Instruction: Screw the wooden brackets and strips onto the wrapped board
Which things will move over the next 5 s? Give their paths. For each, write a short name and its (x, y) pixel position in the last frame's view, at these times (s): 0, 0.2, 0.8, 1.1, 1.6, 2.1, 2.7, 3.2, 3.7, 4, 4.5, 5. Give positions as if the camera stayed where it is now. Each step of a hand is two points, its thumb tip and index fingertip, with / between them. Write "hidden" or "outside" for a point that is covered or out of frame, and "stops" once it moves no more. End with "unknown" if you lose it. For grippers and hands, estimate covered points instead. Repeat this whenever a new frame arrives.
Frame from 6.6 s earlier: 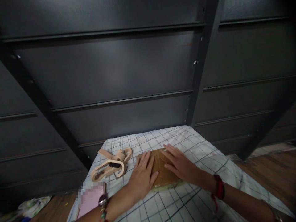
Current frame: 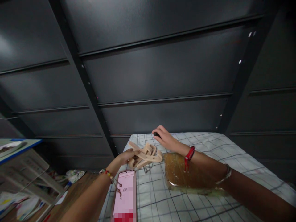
plastic-wrapped brown board: (192, 173) (192, 173) (192, 173) (192, 173) (192, 173) (192, 173) (188, 173) (195, 184) stops
curved wooden bracket with holes: (147, 152) (146, 150) (145, 148) (156, 143) (172, 156) (185, 159) (199, 163) (192, 160) (193, 158) (191, 155) (190, 155) (193, 151)
black-handled screwdriver: (156, 134) (159, 134) (168, 134) (172, 134) (193, 148) (204, 149) (222, 170) (220, 160) (217, 155) (213, 152) (214, 152) (218, 148)
left hand: (141, 152)/(141, 153) (141, 152)/(141, 154) (139, 144)/(138, 145) (148, 146)/(148, 142) (161, 153)/(161, 149) (170, 151)/(169, 145) (183, 156)/(182, 154) (180, 170)/(176, 148) (191, 168)/(191, 161) (190, 165)/(189, 158) (180, 156)/(183, 153) (178, 152)/(185, 147)
right hand: (154, 137)/(151, 135) (150, 153)/(148, 148) (155, 150)/(155, 146) (168, 139)/(167, 136) (192, 161)/(192, 156) (204, 162)/(197, 154) (221, 187)/(212, 178) (217, 173)/(204, 158) (211, 162)/(208, 158) (208, 156)/(206, 155) (209, 157)/(206, 155) (211, 152)/(205, 148)

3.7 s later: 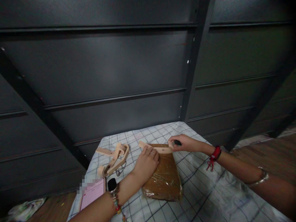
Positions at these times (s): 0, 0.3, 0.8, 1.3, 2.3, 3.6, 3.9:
curved wooden bracket with holes: (160, 150) (158, 147) (158, 148) (160, 143) (159, 148) stops
black-handled screwdriver: (177, 142) (174, 140) (175, 140) (177, 136) (177, 141) stops
left hand: (158, 159)/(158, 153) (157, 157)/(156, 150) (148, 151)/(151, 147) (146, 148)/(152, 141) (149, 150)/(153, 148) (147, 147)/(151, 146) (145, 147)/(150, 147)
right hand: (172, 150)/(170, 147) (170, 145)/(169, 144) (170, 145)/(169, 144) (171, 141)/(168, 138) (172, 145)/(170, 145) (172, 145)/(169, 144) (171, 147)/(167, 143)

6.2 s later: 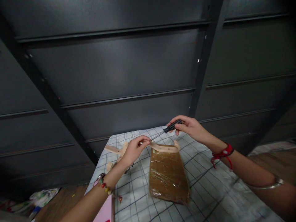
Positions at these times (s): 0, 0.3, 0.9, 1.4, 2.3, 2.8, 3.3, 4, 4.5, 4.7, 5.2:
black-handled screwdriver: (169, 128) (171, 129) (175, 123) (180, 127) (182, 122) (178, 117) (174, 119) (171, 125) (168, 128) (167, 130) (164, 129)
small metal screw: (151, 141) (152, 141) (152, 131) (156, 129) (156, 129) (159, 133) (161, 137) (161, 144) stops
left hand: (150, 142)/(151, 142) (150, 141)/(151, 142) (150, 131)/(152, 133) (155, 129)/(155, 129) (155, 132)/(157, 130) (159, 130)/(158, 132) (161, 136)/(162, 137) (159, 144)/(161, 131) (160, 144)/(160, 129) (159, 145)/(160, 131) (160, 145)/(164, 140)
right hand: (172, 125)/(170, 124) (175, 128)/(172, 125) (180, 124)/(178, 120) (180, 129)/(177, 125) (181, 120)/(182, 120) (177, 112)/(178, 113) (171, 117)/(173, 117) (169, 125)/(170, 125) (166, 130)/(167, 130) (163, 132)/(164, 132) (161, 133)/(162, 133)

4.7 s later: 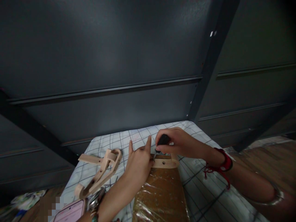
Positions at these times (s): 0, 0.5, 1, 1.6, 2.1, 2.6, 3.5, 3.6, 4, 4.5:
black-handled screwdriver: (161, 144) (157, 143) (158, 143) (153, 145) (153, 145) (154, 144) (150, 145) stops
left hand: (150, 161)/(152, 138) (151, 161)/(157, 152) (151, 161)/(153, 143) (145, 165)/(148, 154) (146, 165)/(148, 160) stops
right hand: (156, 149)/(157, 147) (152, 151)/(153, 149) (154, 151)/(153, 148) (149, 154)/(150, 149) (147, 154)/(153, 148) (146, 150)/(152, 146) (142, 152)/(144, 144) (143, 153)/(145, 145) (148, 153)/(147, 144) (147, 154)/(149, 146)

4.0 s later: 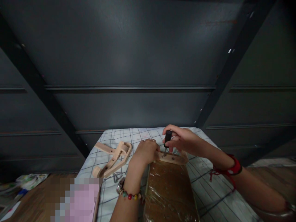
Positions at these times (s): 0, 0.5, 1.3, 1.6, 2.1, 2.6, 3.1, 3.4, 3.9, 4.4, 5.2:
black-handled screwdriver: (168, 138) (168, 139) (168, 139) (168, 138) (166, 137) (167, 138) (170, 138) (178, 129) (177, 134) (173, 138) (174, 140)
left hand: (158, 157)/(160, 155) (158, 157)/(159, 155) (158, 157)/(160, 154) (158, 157)/(160, 154) (158, 158)/(159, 155) (157, 158)/(159, 153) (158, 158)/(159, 155) (161, 157)/(161, 151) (161, 154)/(162, 155) (163, 155)/(164, 156) (166, 155)/(166, 156)
right hand: (165, 145)/(164, 137) (164, 146)/(167, 140) (166, 147)/(166, 140) (165, 146)/(166, 138) (163, 146)/(163, 135) (162, 146)/(166, 142) (164, 144)/(166, 142) (170, 136)/(173, 131) (170, 141)/(174, 136) (169, 145)/(171, 142) (169, 145)/(173, 144)

